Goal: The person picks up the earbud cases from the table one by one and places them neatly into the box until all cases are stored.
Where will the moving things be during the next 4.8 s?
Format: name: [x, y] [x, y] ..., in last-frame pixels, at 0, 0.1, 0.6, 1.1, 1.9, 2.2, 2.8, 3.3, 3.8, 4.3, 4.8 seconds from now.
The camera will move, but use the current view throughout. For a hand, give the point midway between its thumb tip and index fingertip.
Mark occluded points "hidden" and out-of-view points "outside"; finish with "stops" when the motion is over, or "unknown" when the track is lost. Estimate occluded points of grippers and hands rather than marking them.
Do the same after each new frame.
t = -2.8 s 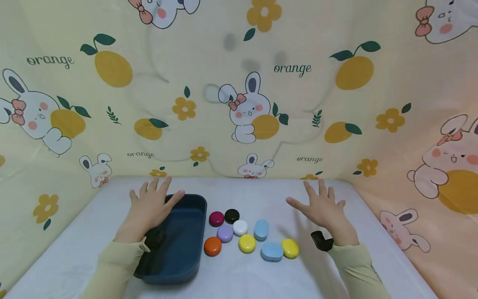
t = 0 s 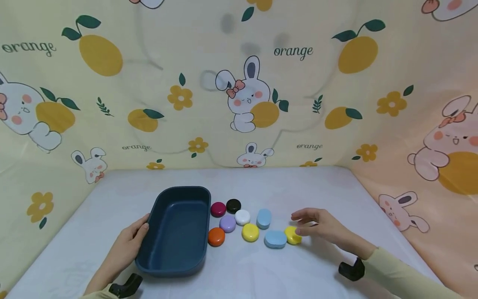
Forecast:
round yellow earbud case: [294, 235] [294, 235] [294, 235] [293, 235] [258, 211] [227, 207] [183, 193] [180, 206] [177, 207] [169, 221] [169, 221]
right hand: [297, 223] [298, 225] [295, 233] [296, 235] [261, 212] [230, 208] [188, 194] [184, 206] [182, 207] [183, 208] [189, 188]

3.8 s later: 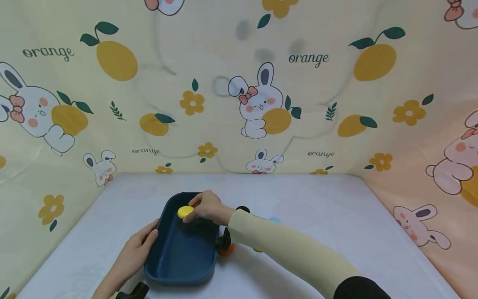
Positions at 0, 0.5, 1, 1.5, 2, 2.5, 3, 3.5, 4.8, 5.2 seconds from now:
round yellow earbud case: [186, 213] [177, 227] stops
right hand: [191, 213] [192, 214] [199, 194] [223, 177] [256, 187] [291, 212] [294, 232] [295, 242] [292, 249] [292, 249]

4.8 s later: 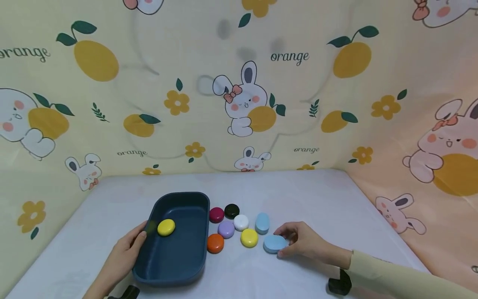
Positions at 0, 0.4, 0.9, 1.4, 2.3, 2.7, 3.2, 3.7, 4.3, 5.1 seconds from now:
oval light blue earbud case: [276, 243] [277, 244] [271, 238] [249, 224] [200, 194] [183, 196] [181, 207] [179, 210] [175, 212] [172, 214]
right hand: [280, 243] [280, 243] [276, 237] [256, 225] [206, 194] [189, 196] [188, 207] [185, 210] [184, 208] [201, 191]

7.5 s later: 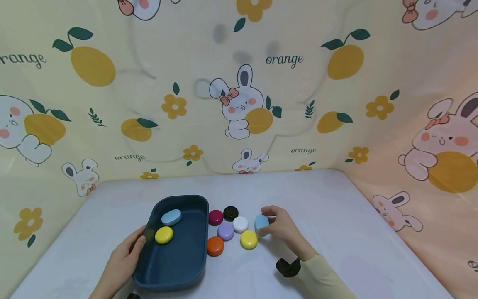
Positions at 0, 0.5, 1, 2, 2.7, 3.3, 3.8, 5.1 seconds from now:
oval light blue earbud case: [261, 224] [261, 223] [262, 220] [245, 212] [228, 211] [193, 214] [184, 217] [190, 217]
right hand: [263, 221] [263, 225] [263, 220] [247, 211] [229, 210] [195, 214] [186, 217] [194, 208]

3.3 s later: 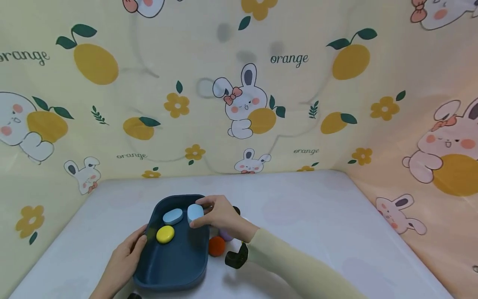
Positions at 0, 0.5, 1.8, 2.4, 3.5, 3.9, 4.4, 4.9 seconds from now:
oval light blue earbud case: [195, 213] [186, 216] [192, 217] stops
right hand: [197, 214] [188, 217] [196, 208] [221, 195] [248, 205] [255, 214] [253, 226] [253, 232]

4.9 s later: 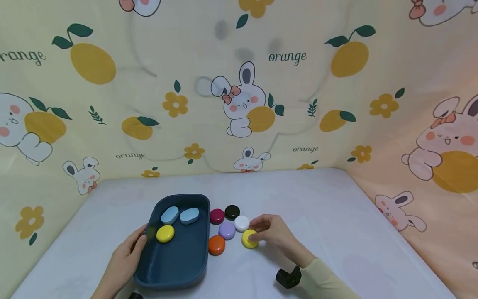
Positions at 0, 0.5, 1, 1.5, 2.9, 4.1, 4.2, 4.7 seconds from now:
round yellow earbud case: [250, 238] [251, 241] [251, 242] [250, 241] [220, 214] [183, 225] [181, 225] [179, 227]
right hand: [253, 230] [250, 238] [250, 241] [250, 239] [222, 212] [184, 224] [183, 225] [180, 228]

